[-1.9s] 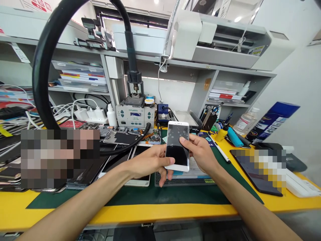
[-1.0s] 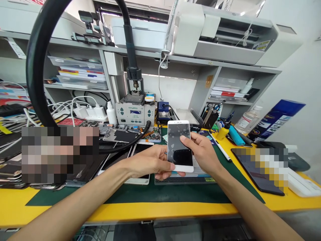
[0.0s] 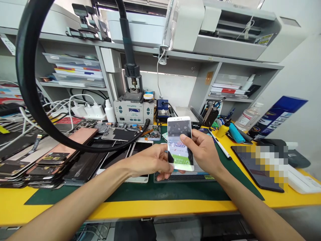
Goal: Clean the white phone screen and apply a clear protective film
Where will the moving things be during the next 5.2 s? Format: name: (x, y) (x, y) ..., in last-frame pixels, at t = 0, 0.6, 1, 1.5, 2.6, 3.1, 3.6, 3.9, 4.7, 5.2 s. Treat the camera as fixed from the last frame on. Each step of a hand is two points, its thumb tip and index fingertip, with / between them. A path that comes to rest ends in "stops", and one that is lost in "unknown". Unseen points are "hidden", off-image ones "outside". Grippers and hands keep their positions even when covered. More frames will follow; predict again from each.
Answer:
white smartphone: (180, 143) (179, 144) (179, 144) (179, 143) (187, 138) (187, 138) (186, 138) (185, 139) (183, 141) (183, 143)
left hand: (178, 172)/(180, 162) (183, 170)/(180, 164) (184, 171)/(182, 163) (190, 162)/(181, 158) (183, 158)/(184, 157) (185, 161)/(182, 161) (189, 163)/(179, 163) (190, 164)/(182, 163) (184, 167)/(177, 178) (181, 161)/(177, 155)
right hand: (182, 136)/(184, 143) (181, 137)/(184, 143) (179, 138)/(189, 147) (180, 135)/(184, 143) (191, 130)/(190, 137) (190, 132)/(190, 138) (189, 132)/(189, 137) (188, 133)/(187, 136) (186, 135)/(187, 141) (188, 136)/(187, 142)

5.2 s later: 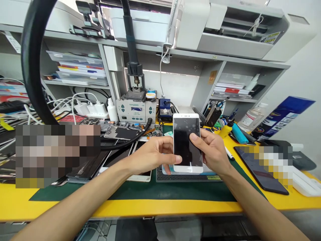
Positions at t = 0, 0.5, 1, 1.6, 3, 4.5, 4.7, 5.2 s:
white smartphone: (187, 143) (182, 150) (182, 151) (184, 153) (179, 160) (189, 169) (189, 170) (188, 173)
left hand: (185, 160)/(180, 155) (176, 142)/(173, 129) (172, 135)/(166, 136) (167, 129)/(166, 139) (172, 133)/(159, 145) (180, 153)/(183, 153) (180, 153)/(181, 154) (181, 155)/(180, 156)
right hand: (191, 136)/(190, 141) (186, 141)/(181, 143) (183, 143)/(181, 148) (184, 145)/(185, 150) (180, 156)/(178, 157) (186, 142)/(194, 156) (190, 141)/(203, 156) (185, 142)/(189, 152)

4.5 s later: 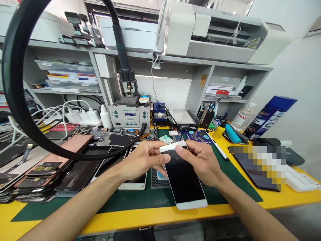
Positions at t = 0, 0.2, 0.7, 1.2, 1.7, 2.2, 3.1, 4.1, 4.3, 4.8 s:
white smartphone: (183, 174) (182, 175) (181, 178) (174, 174) (162, 149) (175, 132) (168, 139) (170, 136) stops
left hand: (173, 158)/(176, 157) (172, 159)/(175, 159) (174, 160)/(173, 161) (172, 151)/(170, 156) (155, 129)/(157, 134) (164, 137)/(167, 158) (168, 144)/(168, 140) (168, 147)/(172, 138) (166, 146)/(174, 142) (158, 135)/(168, 146)
right hand: (178, 147)/(187, 160) (182, 145)/(196, 160) (177, 147)/(182, 157) (182, 139)/(182, 157) (165, 157)/(176, 169) (176, 142)/(185, 158) (172, 150)/(176, 162) (174, 146)/(178, 161) stops

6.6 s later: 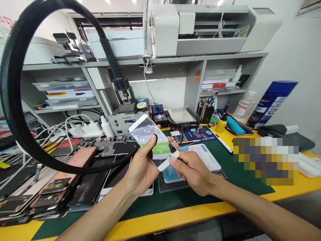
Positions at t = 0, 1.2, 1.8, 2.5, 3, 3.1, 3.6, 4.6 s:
white smartphone: (154, 143) (157, 150) (150, 144) (140, 138) (141, 140) (141, 140) (142, 142) (154, 151)
small green and white cleaning cloth: hidden (176, 140) (176, 140) (160, 143) (144, 135) (139, 148) (133, 158) (156, 129)
left hand: (156, 136)/(158, 127) (154, 137)/(171, 142) (153, 139)/(159, 139) (140, 131)/(147, 132) (142, 133)/(145, 134) (143, 133)/(144, 135) (144, 132)/(146, 138) (155, 136)/(163, 141)
right hand: (171, 158)/(179, 173) (178, 138)/(174, 136) (205, 122)/(205, 124) (160, 141)/(164, 138) (158, 133)/(158, 135) (151, 140)/(154, 141) (147, 156)/(156, 152) (163, 120)/(170, 137)

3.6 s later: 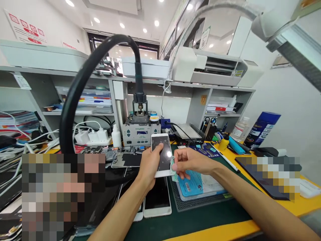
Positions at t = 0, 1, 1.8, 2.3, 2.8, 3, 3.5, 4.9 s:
white smartphone: (162, 155) (176, 165) (161, 153) (174, 161) (176, 166) (177, 171) (179, 171) (163, 152)
small green and white cleaning cloth: (174, 169) (189, 143) (177, 166) (183, 148) (188, 145) (188, 148) (184, 148) (176, 170)
left hand: (165, 144)/(165, 150) (179, 150)/(181, 155) (162, 141)/(163, 149) (176, 146)/(180, 152) (176, 146)/(188, 156) (171, 143)/(191, 157) (171, 143)/(190, 157) (155, 139)/(171, 139)
right hand: (174, 169)/(178, 166) (185, 135)/(189, 151) (170, 160)/(183, 179) (181, 140)/(183, 152) (182, 137)/(185, 148) (181, 140)/(184, 149) (179, 144)/(181, 141) (166, 174)/(170, 148)

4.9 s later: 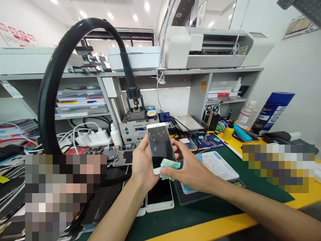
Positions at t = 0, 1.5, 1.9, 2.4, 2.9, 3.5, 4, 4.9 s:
white smartphone: (160, 148) (166, 153) (171, 157) (172, 160) (175, 165) (174, 162) (174, 164) (175, 171)
small green and white cleaning cloth: (170, 168) (179, 154) (186, 142) (188, 140) (187, 142) (184, 140) (182, 143) (181, 143)
left hand: (151, 135)/(168, 133) (156, 136)/(168, 133) (162, 138)/(178, 139) (166, 141)/(188, 156) (178, 148)/(190, 157) (173, 142)/(186, 150) (184, 152)/(187, 158) (181, 149)/(191, 171)
right hand: (163, 171)/(168, 143) (174, 147)/(173, 134) (184, 136)/(179, 131) (184, 133)/(185, 141) (184, 137)/(182, 141) (181, 136)/(180, 132) (177, 138)/(178, 135) (179, 144)/(180, 148)

